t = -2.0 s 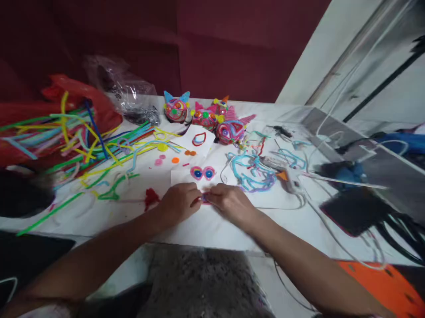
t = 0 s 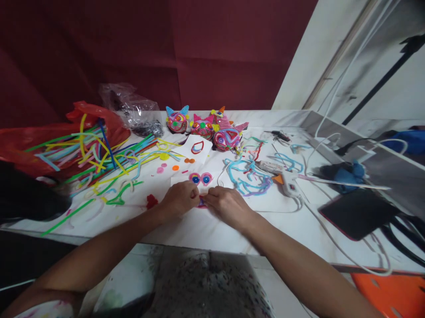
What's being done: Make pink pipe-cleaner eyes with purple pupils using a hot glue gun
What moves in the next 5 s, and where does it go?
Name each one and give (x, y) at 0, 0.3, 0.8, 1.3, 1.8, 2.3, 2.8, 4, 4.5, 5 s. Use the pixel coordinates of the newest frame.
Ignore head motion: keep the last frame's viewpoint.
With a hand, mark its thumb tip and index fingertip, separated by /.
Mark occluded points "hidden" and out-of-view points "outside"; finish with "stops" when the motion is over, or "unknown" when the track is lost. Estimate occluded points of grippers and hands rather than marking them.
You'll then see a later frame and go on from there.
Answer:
large black-handled scissors: (396, 231) (396, 231) (396, 231) (396, 231) (396, 231) (396, 231) (401, 225) (418, 218) (361, 208) (260, 192)
long red pipe cleaner: (189, 197) (191, 193) (193, 186) (189, 155) (186, 152) (189, 134) (191, 133) (192, 142) (194, 148) (197, 150)
left hand: (192, 197)/(194, 201) (193, 193)/(194, 195) (194, 186)/(193, 189) (194, 156)/(194, 155) (188, 153)/(190, 152) (187, 134)/(187, 133) (187, 134)/(188, 136) (193, 141)/(193, 144) (197, 145)/(197, 147) (198, 147)/(199, 150)
right hand: (206, 201)/(207, 205) (210, 197)/(209, 201) (207, 200)/(208, 205) (264, 175)/(256, 178) (308, 177)/(307, 176) (387, 212)/(398, 215) (385, 215)/(386, 217) outside unknown

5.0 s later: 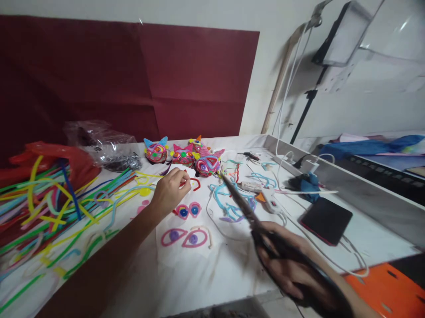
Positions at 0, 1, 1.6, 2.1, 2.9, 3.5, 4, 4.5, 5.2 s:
large black-handled scissors: (260, 231) (220, 223) (217, 220) (217, 219) (260, 225) (258, 232) stops
long red pipe cleaner: (184, 183) (188, 183) (189, 184) (191, 186) (175, 205) (172, 207) (176, 204) (174, 207) (187, 234)
short red pipe cleaner piece: hidden hidden hidden hidden (204, 202) (204, 202) (201, 198) (193, 187) (224, 194)
left hand: (185, 180)/(187, 183) (187, 181)/(189, 185) (189, 182)/(190, 186) (190, 184)/(192, 188) (190, 178)/(189, 180) (191, 178)/(190, 178) (193, 181)/(192, 181) (198, 179)/(194, 181) (229, 196)/(217, 194)
right hand: (281, 264)/(256, 231) (219, 222)/(216, 225) (210, 212)/(213, 224) (208, 213)/(214, 224) (259, 230)/(256, 219) (222, 199)/(216, 201) (205, 195)/(204, 196) (198, 183)/(197, 187) (224, 197)/(221, 195)

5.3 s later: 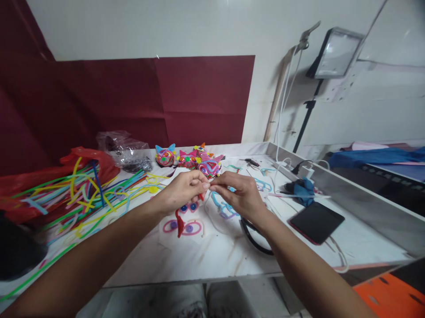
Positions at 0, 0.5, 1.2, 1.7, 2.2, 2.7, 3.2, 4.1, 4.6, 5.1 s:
large black-handled scissors: (247, 229) (247, 229) (247, 229) (247, 229) (246, 217) (246, 215) (248, 215) (241, 224) stops
long red pipe cleaner: (180, 212) (201, 188) (191, 201) (192, 206) (181, 201) (183, 197) (187, 195) (190, 193) (189, 196) (189, 197)
short red pipe cleaner piece: (208, 184) (213, 187) (213, 189) (214, 188) (204, 179) (202, 173) (204, 173) (207, 171) stops
left hand: (213, 187)/(206, 187) (207, 196)/(211, 194) (204, 190)/(205, 198) (208, 191)/(205, 200) (200, 183)/(196, 189) (200, 178)/(194, 184) (204, 176)/(199, 184) (204, 177)/(202, 177) (204, 181)/(199, 177) (203, 183)/(197, 178)
right hand: (209, 187)/(209, 189) (222, 186)/(223, 192) (221, 186)/(224, 193) (220, 185)/(223, 191) (247, 213)/(245, 212) (254, 222)/(250, 209) (247, 222)/(245, 205) (239, 233)/(231, 220) (236, 235)/(231, 222) (242, 240)/(232, 223)

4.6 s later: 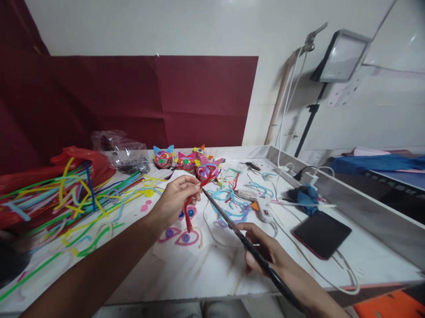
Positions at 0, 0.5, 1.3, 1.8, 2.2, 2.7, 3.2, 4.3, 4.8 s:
large black-handled scissors: (242, 238) (243, 240) (259, 247) (257, 247) (251, 242) (254, 239) (255, 233) (258, 226) (261, 228)
long red pipe cleaner: (187, 205) (186, 206) (198, 209) (201, 214) (199, 216) (200, 213) (204, 209) stops
short red pipe cleaner piece: (208, 179) (208, 181) (221, 182) (224, 189) (223, 190) (224, 191) (229, 190) (235, 188) (235, 190)
left hand: (203, 188)/(198, 184) (203, 191)/(196, 185) (219, 191)/(210, 186) (223, 195)/(214, 190) (220, 198)/(212, 192) (218, 197)/(212, 188) (221, 195)/(216, 186) (225, 192)/(225, 195) (224, 194)/(225, 197)
right hand: (238, 254)/(232, 234) (245, 259)/(233, 236) (264, 267)/(245, 245) (261, 266)/(243, 243) (253, 256)/(240, 242) (252, 251)/(243, 242) (248, 238)/(243, 237) (255, 228)/(246, 231) (257, 237)/(247, 230)

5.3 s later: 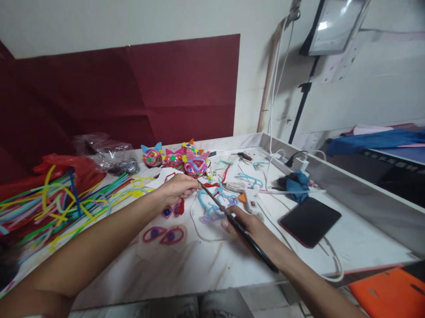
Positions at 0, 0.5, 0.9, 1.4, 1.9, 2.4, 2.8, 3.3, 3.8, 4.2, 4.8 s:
large black-handled scissors: (232, 220) (217, 212) (209, 209) (206, 210) (207, 207) (215, 206) (227, 206) (245, 202) (242, 235) (244, 241) (206, 232)
long red pipe cleaner: (182, 203) (179, 197) (176, 198) (172, 201) (174, 199) (153, 191) (155, 191) (149, 199) stops
short red pipe cleaner piece: hidden hidden hidden hidden hidden (188, 193) (188, 193) (193, 188) (177, 183) (161, 191) (159, 200)
left hand: (202, 189)/(200, 190) (196, 182)/(187, 180) (191, 181)/(185, 181) (189, 184)/(181, 183) (191, 183)/(182, 182) (173, 179)/(172, 181) (174, 190)/(177, 193) (190, 190)/(192, 193) (176, 184)/(178, 186) (166, 192)/(164, 193) (165, 204)/(164, 198)
right hand: (221, 220)/(226, 222) (213, 208)/(216, 211) (208, 207)/(212, 209) (204, 210)/(209, 211) (202, 205)/(206, 210) (216, 203)/(223, 206) (230, 203)/(235, 202) (254, 204)/(260, 196) (258, 244)/(258, 228) (262, 247)/(260, 234) (228, 217)/(228, 213)

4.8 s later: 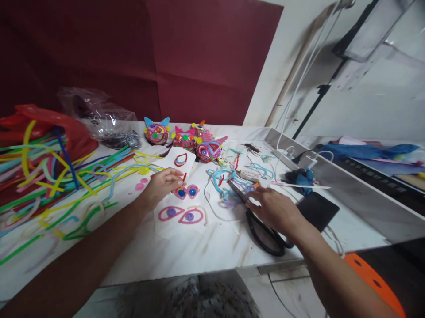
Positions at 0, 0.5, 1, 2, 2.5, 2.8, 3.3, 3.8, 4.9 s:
short red pipe cleaner piece: (221, 180) (221, 180) (218, 179) (196, 189) (194, 188) (195, 191) (193, 186) (192, 186) (206, 209)
short red pipe cleaner piece: (185, 178) (185, 178) (187, 179) (180, 191) (179, 191) (186, 199) (187, 198) (186, 198) (191, 206)
left hand: (187, 182)/(181, 177) (187, 187)/(181, 178) (189, 188)/(184, 182) (193, 188)/(189, 197) (189, 185)/(187, 193) (190, 190)/(190, 196) (185, 188)/(186, 193) (186, 188)/(183, 197) (190, 203)/(191, 209)
right hand: (248, 201)/(244, 198) (226, 166)/(218, 168) (227, 179)/(222, 182) (204, 187)/(195, 188) (197, 182)/(200, 191) (202, 188)/(197, 192) (203, 187)/(196, 189) (199, 189)/(193, 192) (198, 200)/(199, 205)

